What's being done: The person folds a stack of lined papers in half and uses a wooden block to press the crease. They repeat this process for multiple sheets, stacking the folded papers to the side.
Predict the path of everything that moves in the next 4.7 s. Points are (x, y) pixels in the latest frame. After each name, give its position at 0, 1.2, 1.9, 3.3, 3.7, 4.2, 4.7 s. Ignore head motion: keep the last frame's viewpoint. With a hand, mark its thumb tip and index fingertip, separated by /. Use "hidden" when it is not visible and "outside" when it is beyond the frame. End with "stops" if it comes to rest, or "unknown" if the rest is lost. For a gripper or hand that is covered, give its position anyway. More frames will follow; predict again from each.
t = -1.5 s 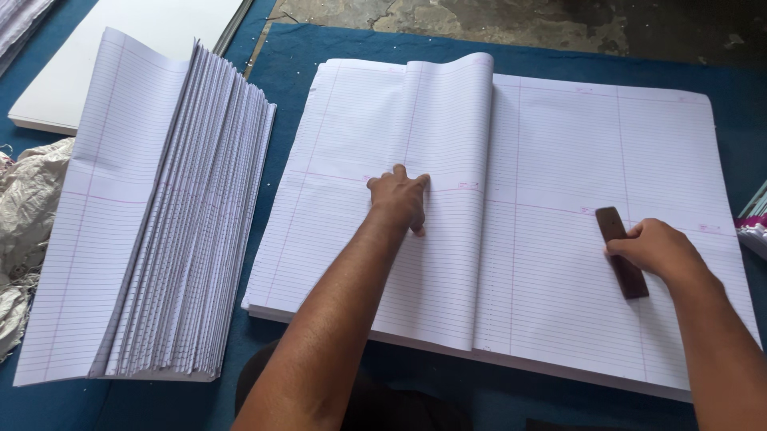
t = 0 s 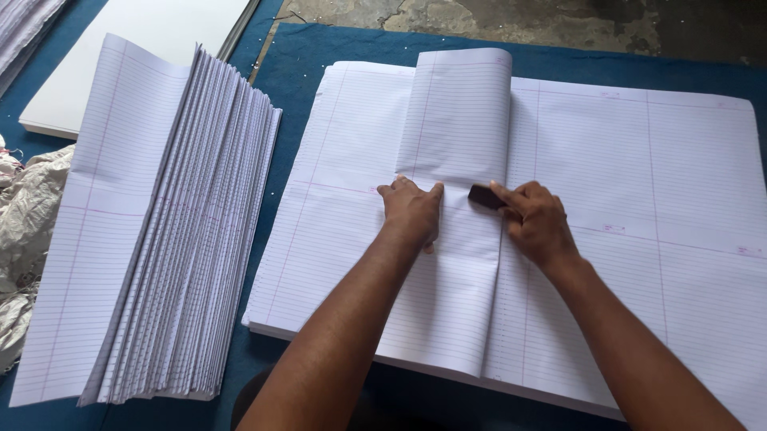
dark brown wooden block: (494, 199) (515, 66) (506, 111) (506, 319) (502, 395) outside (598, 342)
left hand: (426, 246)/(440, 182) (418, 220)/(441, 181) (418, 224)/(435, 181) (420, 252)/(416, 229) (420, 253)/(415, 231) (414, 243)/(418, 230) (410, 238)/(415, 233)
right hand: (503, 212)/(491, 186) (520, 89)/(531, 65) (511, 133)/(511, 106) (502, 297)/(483, 268) (500, 361)/(474, 334) (506, 393)/(478, 368) (573, 323)/(559, 295)

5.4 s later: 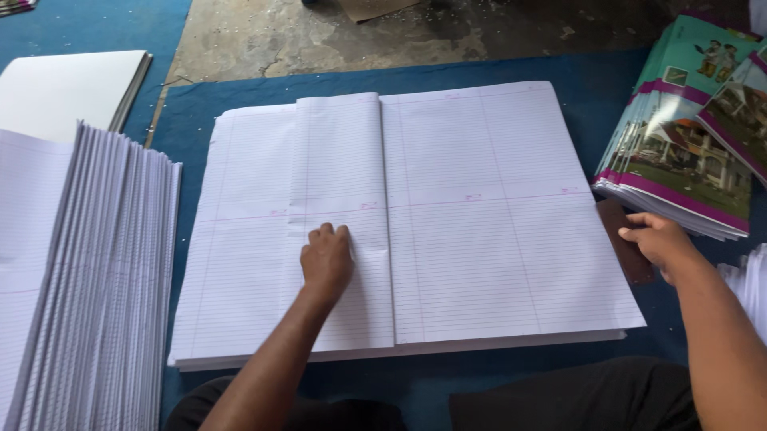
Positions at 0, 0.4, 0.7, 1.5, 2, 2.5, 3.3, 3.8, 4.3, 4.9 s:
dark brown wooden block: (624, 241) (637, 267) stops
folded bundle of lined paper: (343, 218) (345, 219) (338, 216) (386, 189) (421, 200) (405, 212) (325, 213) (72, 241) outside outside
left hand: (338, 251)/(341, 240) (393, 257)/(367, 224) (382, 250)/(357, 214) (383, 196)/(387, 181) (390, 187)/(396, 174) (375, 240)/(347, 234) (311, 232)/(296, 206) (139, 239)/(117, 209) outside outside
right hand: (622, 232)/(622, 223) (633, 259)/(640, 253) (615, 234)/(623, 230) (458, 238)/(462, 241) (458, 224)/(450, 242) (433, 253)/(441, 248) (371, 252)/(384, 227) (203, 259)/(225, 229) (27, 348)/(71, 269) (32, 374)/(80, 298)

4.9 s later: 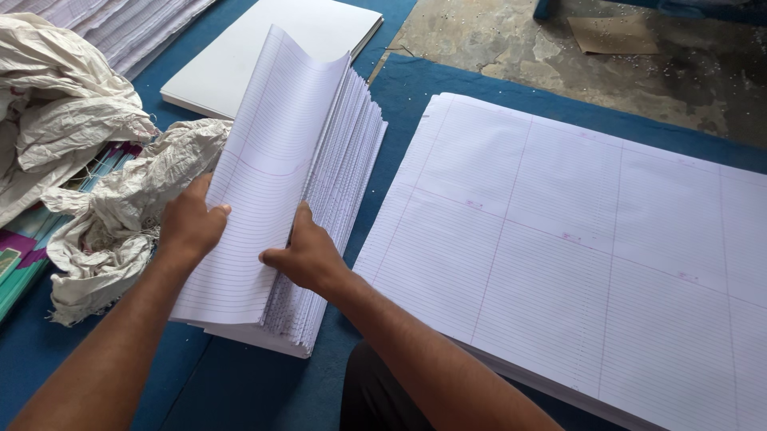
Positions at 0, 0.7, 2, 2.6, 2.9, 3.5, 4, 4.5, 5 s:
folded bundle of lined paper: (261, 186) (263, 187) (408, 170) (408, 170) (408, 170) hidden hidden hidden hidden
bundle of large lined sheets: (599, 251) (599, 251) (599, 251) (599, 251) (599, 251) (599, 251) (599, 251) (616, 252) (608, 247)
left hand: (227, 208)/(215, 177) (226, 212)/(215, 197) (503, 252)/(496, 240) (571, 289)/(571, 276) (611, 302)/(611, 289) (663, 327)/(659, 310) (669, 329)/(667, 304) (718, 346)/(729, 332) outside/(766, 327)
right hand: (265, 256)/(305, 206) (262, 256)/(316, 209) (531, 293)/(543, 275) (647, 332)/(655, 299) (726, 351)/(737, 331) outside outside outside outside

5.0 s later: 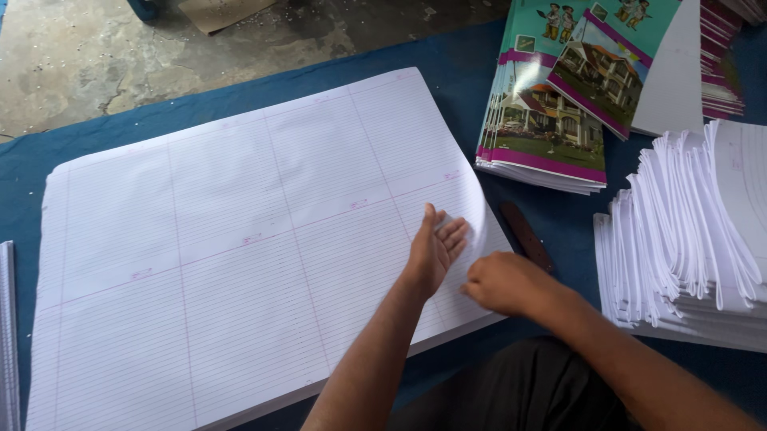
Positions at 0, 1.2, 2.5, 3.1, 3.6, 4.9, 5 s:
left hand: (427, 208)/(442, 217) (373, 171)/(392, 173) (413, 170)/(410, 167) (421, 182)/(392, 156) (426, 173)/(426, 174) (423, 180)/(425, 176) (427, 180)/(426, 175)
right hand: (466, 290)/(487, 301) (493, 311)/(514, 310) (489, 312)/(512, 313) stops

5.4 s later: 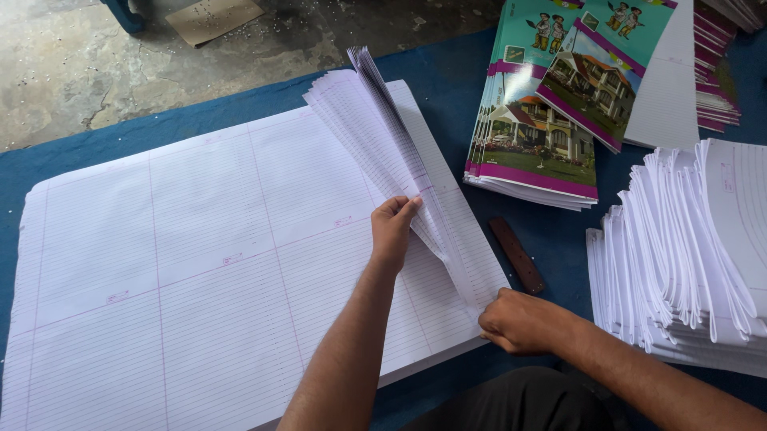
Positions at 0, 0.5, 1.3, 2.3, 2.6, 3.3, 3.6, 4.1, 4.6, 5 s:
bundle of large lined sheets: (264, 255) (264, 255) (261, 255) (266, 254) (268, 253) (269, 254) (259, 262) (283, 265) (259, 270) (212, 286)
left hand: (418, 200)/(421, 206) (417, 209)/(398, 182) (415, 199)/(422, 202) (414, 195)/(421, 205) (419, 194)/(403, 172) (419, 185)/(411, 185) (417, 184)/(413, 205) (326, 221)/(325, 226) (213, 287)/(212, 291) (142, 316)/(143, 319)
right hand: (482, 341)/(506, 343) (482, 340)/(505, 342) (479, 341)/(502, 341) (439, 213)/(453, 221) (442, 195)/(455, 205) (470, 215)/(478, 224) (430, 214)/(443, 225) (320, 248)/(338, 249) (309, 287)/(310, 250) (278, 301)/(291, 240)

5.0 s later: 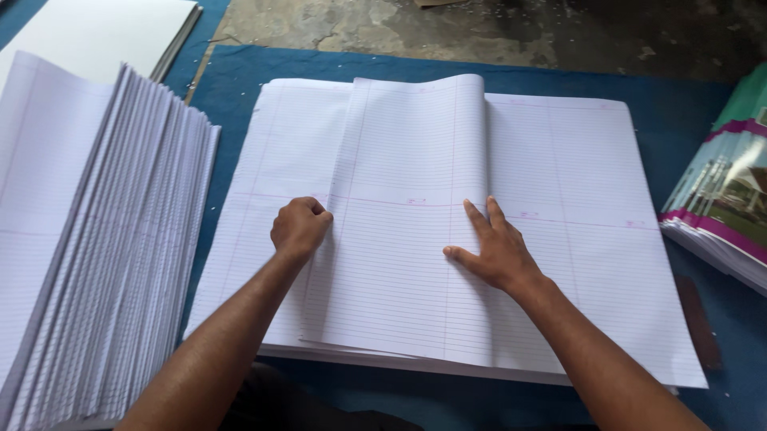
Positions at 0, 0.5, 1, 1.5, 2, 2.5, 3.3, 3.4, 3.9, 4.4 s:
bundle of large lined sheets: (389, 215) (348, 210) (335, 203) (338, 205) (336, 204) (337, 205) (332, 207) stops
left hand: (326, 217)/(323, 220) (254, 207)/(250, 210) (234, 206)/(231, 207) (239, 207)/(232, 204) (233, 206)/(232, 203) (264, 202)/(260, 184) (370, 252)/(371, 187) stops
right hand: (445, 252)/(470, 202) (409, 242)/(434, 195) (392, 239)/(417, 192) (419, 199)/(439, 174) (415, 205)/(434, 174) (411, 212)/(431, 176) (430, 211)/(456, 185) (454, 217)/(473, 193) (590, 256)/(590, 243) (683, 311)/(698, 297)

